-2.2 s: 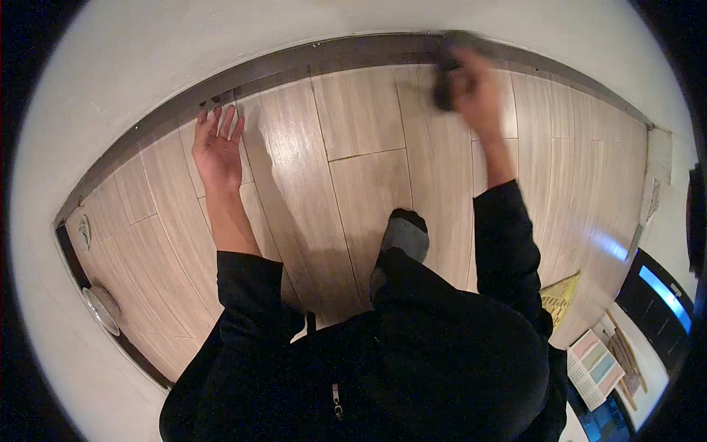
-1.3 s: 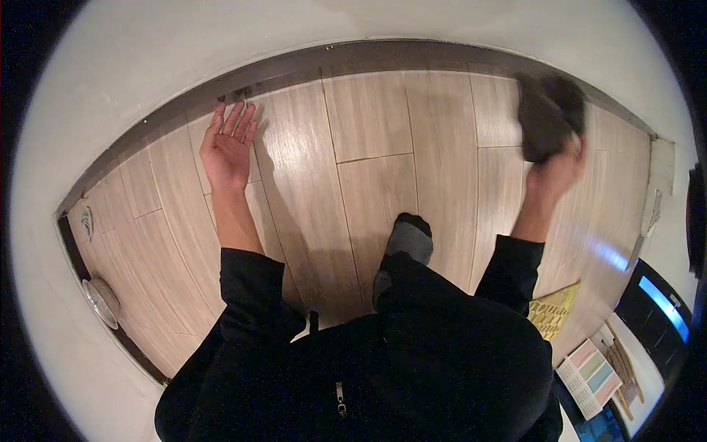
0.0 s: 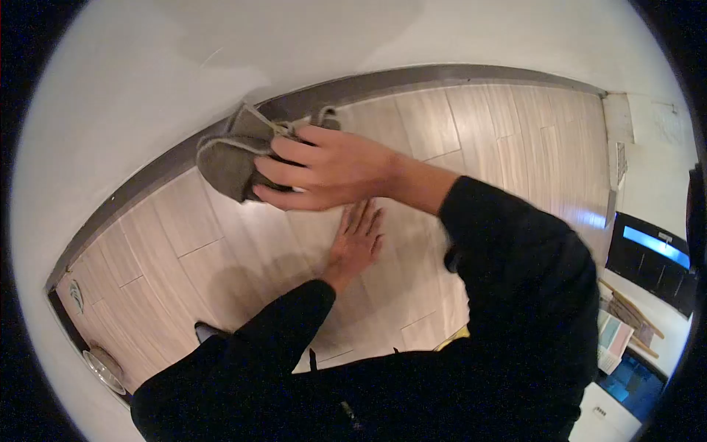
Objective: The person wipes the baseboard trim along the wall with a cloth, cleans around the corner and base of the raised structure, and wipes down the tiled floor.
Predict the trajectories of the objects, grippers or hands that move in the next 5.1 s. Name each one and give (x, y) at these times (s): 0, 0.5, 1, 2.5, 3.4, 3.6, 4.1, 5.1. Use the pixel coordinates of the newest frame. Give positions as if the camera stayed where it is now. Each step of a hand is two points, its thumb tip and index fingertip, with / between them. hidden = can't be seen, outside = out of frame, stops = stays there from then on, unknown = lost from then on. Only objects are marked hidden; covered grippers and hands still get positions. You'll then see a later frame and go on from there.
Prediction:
dark olive cloth: (243, 157) (566, 158) (389, 93) (566, 152) (465, 85) (567, 145) (455, 180) (533, 150)
left hand: (382, 237)/(382, 209) (381, 231)/(372, 202) (374, 152)/(368, 144) (277, 294)/(264, 280) (320, 310)/(309, 296) (310, 292)/(301, 277) (332, 288)/(320, 275) (328, 285)/(317, 269)
right hand: (295, 185)/(263, 186) (544, 137)/(541, 134) (412, 108)/(392, 92) (556, 127)/(558, 124) (482, 102)/(477, 93) (552, 121)/(551, 116) (473, 165)/(450, 163) (526, 137)/(523, 132)

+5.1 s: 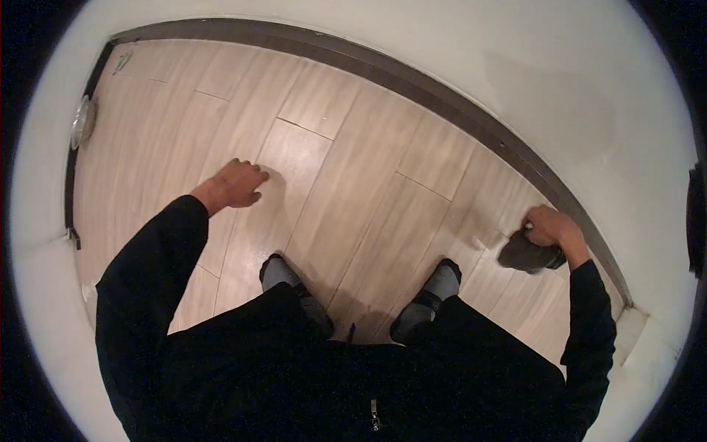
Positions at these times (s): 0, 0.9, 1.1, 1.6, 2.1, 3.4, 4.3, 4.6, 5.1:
dark olive cloth: (528, 253) (567, 220) (560, 250) (496, 191) (432, 105) (388, 84) (448, 130) (546, 195) (528, 164)
left hand: (255, 196)/(262, 179) (245, 189)/(251, 182) (292, 145)/(305, 135) (377, 99)/(410, 86) (292, 180)/(300, 165) (351, 192)/(355, 162) (347, 195)/(350, 163) (337, 197)/(346, 165) (275, 257)/(273, 228)
right hand: (530, 233)/(530, 229) (563, 229)/(564, 224) (567, 243)/(567, 234) (505, 221)/(496, 201) (432, 125)/(418, 110) (401, 104)/(386, 84) (454, 135)/(446, 117) (550, 206)/(545, 189) (540, 199)/(528, 177)

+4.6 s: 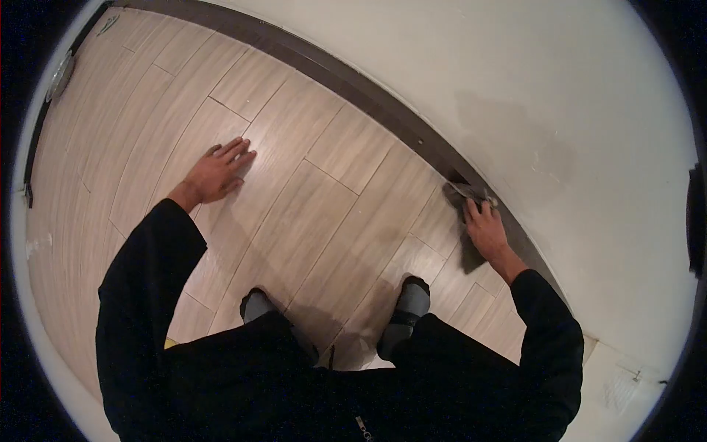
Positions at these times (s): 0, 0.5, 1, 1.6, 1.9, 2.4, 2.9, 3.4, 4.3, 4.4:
dark olive cloth: (470, 212) (424, 161) (514, 280) (463, 168) (447, 164) (496, 267) (467, 207) (464, 213) (460, 212) (468, 223)
left hand: (239, 181)/(252, 151) (179, 231)/(182, 203) (191, 222)/(190, 209) (195, 232)/(195, 215) (191, 248)/(191, 230) (200, 224)/(199, 209) (214, 233)/(214, 217) (216, 231)/(214, 218) (216, 236)/(216, 223) (221, 232)/(222, 218)
right hand: (472, 224)/(469, 205) (440, 204)/(422, 175) (515, 273)/(517, 272) (466, 183)/(462, 149) (461, 189)/(452, 152) (496, 236)/(499, 232) (478, 191)/(476, 172) (477, 184)/(470, 173) (473, 186)/(466, 174) (479, 191)/(473, 180)

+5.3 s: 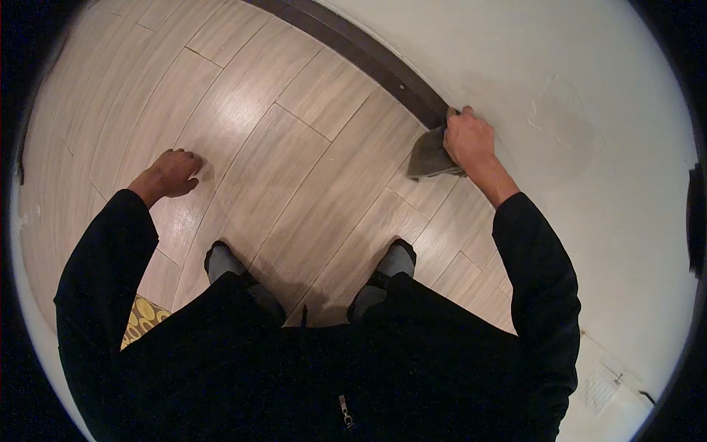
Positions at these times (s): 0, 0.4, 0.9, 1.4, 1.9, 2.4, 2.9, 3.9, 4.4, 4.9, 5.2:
dark olive cloth: (433, 155) (425, 142) (420, 143) (452, 175) (428, 151) (495, 225) (484, 197) (513, 227) (504, 234) (525, 268) (526, 255)
left hand: (192, 182)/(195, 170) (186, 186)/(190, 171) (196, 180)/(197, 167) (185, 187)/(188, 172) (196, 184)/(200, 172) (238, 165)/(238, 160) (345, 174)/(331, 163) (321, 172)/(317, 164) (347, 245)/(344, 241) (465, 258)/(467, 258) (355, 246)/(355, 235)
right hand: (451, 130)/(454, 117) (448, 120)/(443, 102) (442, 120)/(444, 106) (469, 142)/(469, 130) (454, 133)/(447, 110) (517, 210)/(518, 199) (496, 185)/(499, 157) (517, 226)/(521, 204) (513, 224)/(520, 205) (540, 265)/(543, 258) (534, 255)/(539, 236)

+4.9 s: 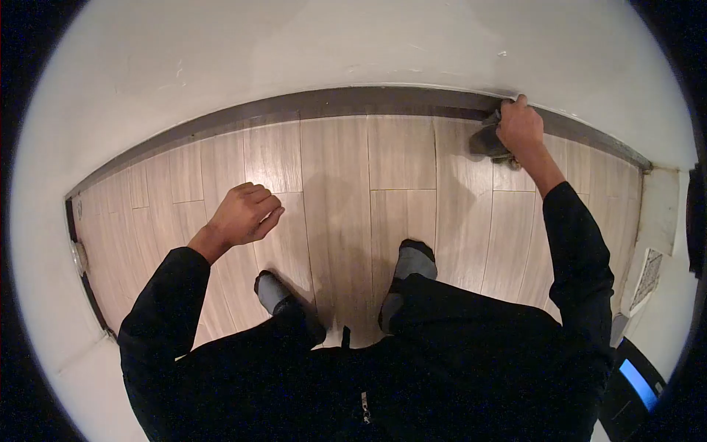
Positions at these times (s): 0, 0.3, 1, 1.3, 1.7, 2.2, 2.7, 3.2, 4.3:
dark olive cloth: (490, 138) (412, 132) (553, 198) (402, 151) (460, 114) (222, 176) (522, 241) (247, 128) (294, 151)
left hand: (278, 211)/(272, 211) (241, 249)/(239, 242) (224, 236)/(222, 226) (222, 246)/(218, 237) (230, 241)/(227, 230) (223, 239)/(222, 227) (223, 247)/(222, 238) (231, 245)/(229, 233) (225, 247)/(224, 236)
right hand: (507, 119)/(507, 107) (429, 122)/(406, 96) (554, 154)/(558, 151) (412, 126)/(393, 99) (474, 129)/(472, 114) (270, 219)/(236, 207) (508, 195)/(513, 192) (304, 154)/(286, 147) (332, 169)/(321, 162)

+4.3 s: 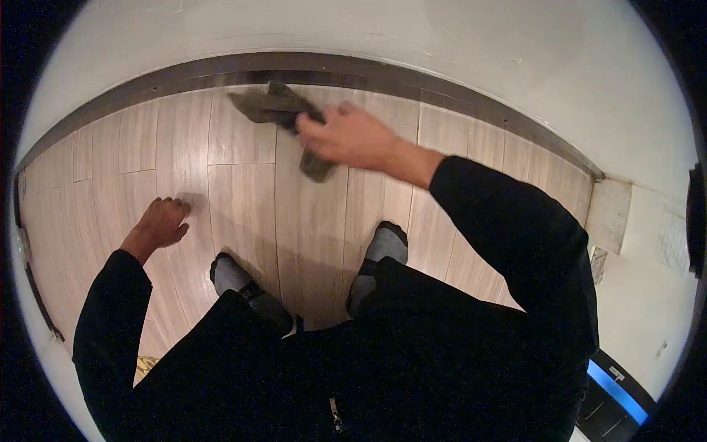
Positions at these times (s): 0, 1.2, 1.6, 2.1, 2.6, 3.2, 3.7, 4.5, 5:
dark olive cloth: (287, 116) (290, 74) (515, 197) (411, 243) (487, 221) (551, 216) (503, 185) (477, 162) (487, 156)
left hand: (184, 227)/(183, 213) (191, 215)/(194, 200) (190, 217)/(195, 206) (285, 102)/(298, 55) (361, 112)/(356, 58) (538, 162)/(536, 158) (496, 149)/(487, 146) (462, 98)/(462, 94) (492, 132)/(487, 99)
right hand: (327, 140)/(316, 132) (347, 113)/(324, 104) (514, 162)/(513, 159) (428, 246)/(410, 224) (500, 230)/(485, 219) (572, 208)/(575, 196) (524, 183)/(517, 169) (491, 183)/(477, 178) (493, 176)/(484, 170)

